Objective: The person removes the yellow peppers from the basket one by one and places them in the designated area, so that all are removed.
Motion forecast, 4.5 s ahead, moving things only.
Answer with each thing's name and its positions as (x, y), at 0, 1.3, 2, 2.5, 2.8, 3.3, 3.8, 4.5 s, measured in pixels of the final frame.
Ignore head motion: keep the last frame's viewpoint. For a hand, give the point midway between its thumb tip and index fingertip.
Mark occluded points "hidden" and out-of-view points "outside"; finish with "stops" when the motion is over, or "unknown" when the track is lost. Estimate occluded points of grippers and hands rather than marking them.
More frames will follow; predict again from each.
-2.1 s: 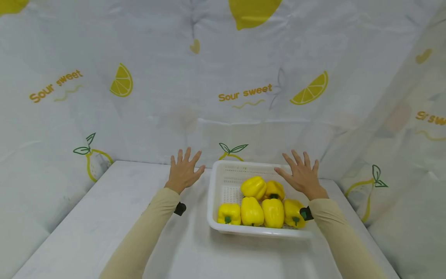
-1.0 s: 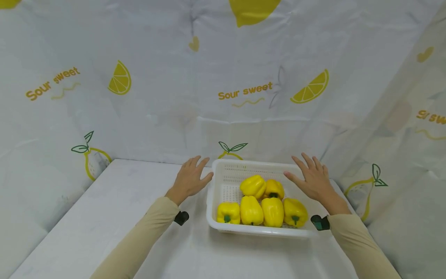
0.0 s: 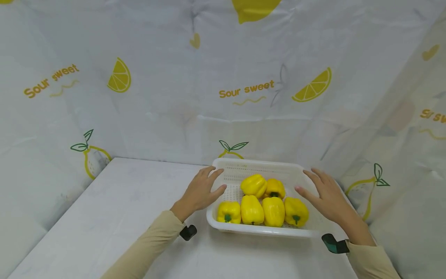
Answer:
left hand: (229, 179) (239, 190) (244, 201) (244, 207) (242, 212) (244, 211) (245, 206) (245, 208)
right hand: (307, 181) (313, 197) (313, 203) stops

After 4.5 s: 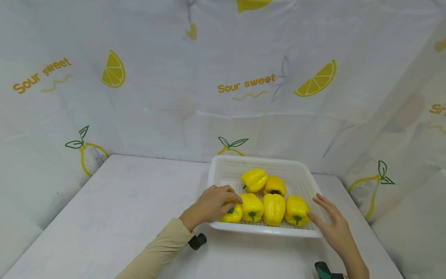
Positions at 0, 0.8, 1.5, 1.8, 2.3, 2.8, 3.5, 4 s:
yellow bell pepper: (232, 212) (232, 208) (233, 206) (234, 203) (234, 201) (233, 198) (232, 194) (231, 192)
left hand: (245, 206) (246, 212) (244, 208) (244, 203) (245, 201) (244, 199) (243, 194) (240, 190)

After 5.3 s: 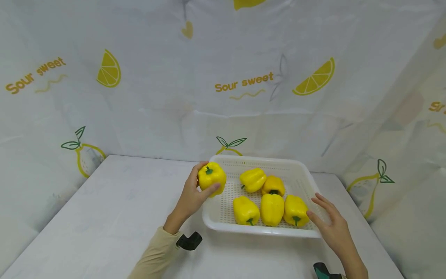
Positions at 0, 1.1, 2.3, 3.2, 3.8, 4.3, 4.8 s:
yellow bell pepper: (212, 177) (197, 171) (182, 169) (184, 171) (186, 172) stops
left hand: (218, 173) (201, 170) (185, 167) (188, 168) (189, 170) stops

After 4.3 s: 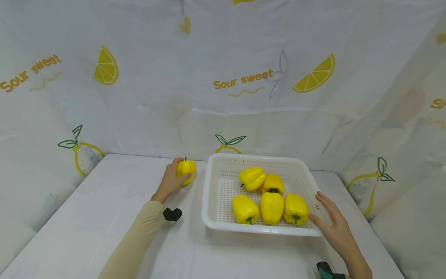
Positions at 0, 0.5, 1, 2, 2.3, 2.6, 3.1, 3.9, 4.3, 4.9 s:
left hand: (190, 167) (190, 167) (191, 167) (190, 166) (188, 165) (187, 165) (190, 168) (202, 171) (209, 173) (219, 178)

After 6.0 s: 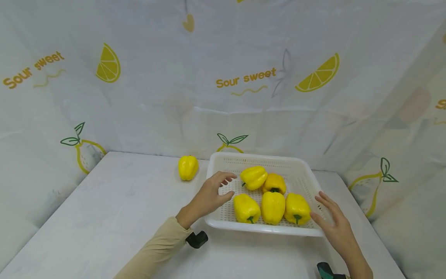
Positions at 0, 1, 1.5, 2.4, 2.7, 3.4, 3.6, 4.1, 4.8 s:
left hand: (240, 186) (252, 198) (253, 204) (254, 212) (254, 210) (252, 211) (253, 212) (252, 211) (254, 204)

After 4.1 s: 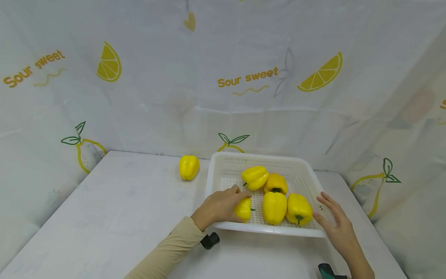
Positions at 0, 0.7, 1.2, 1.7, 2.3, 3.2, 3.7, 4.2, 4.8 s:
yellow bell pepper: (242, 208) (246, 202) (244, 199) (244, 197) (243, 191) (224, 174) (211, 168) (201, 165) (186, 162)
left hand: (254, 211) (255, 204) (255, 199) (254, 196) (252, 189) (232, 173) (219, 166) (207, 163) (192, 159)

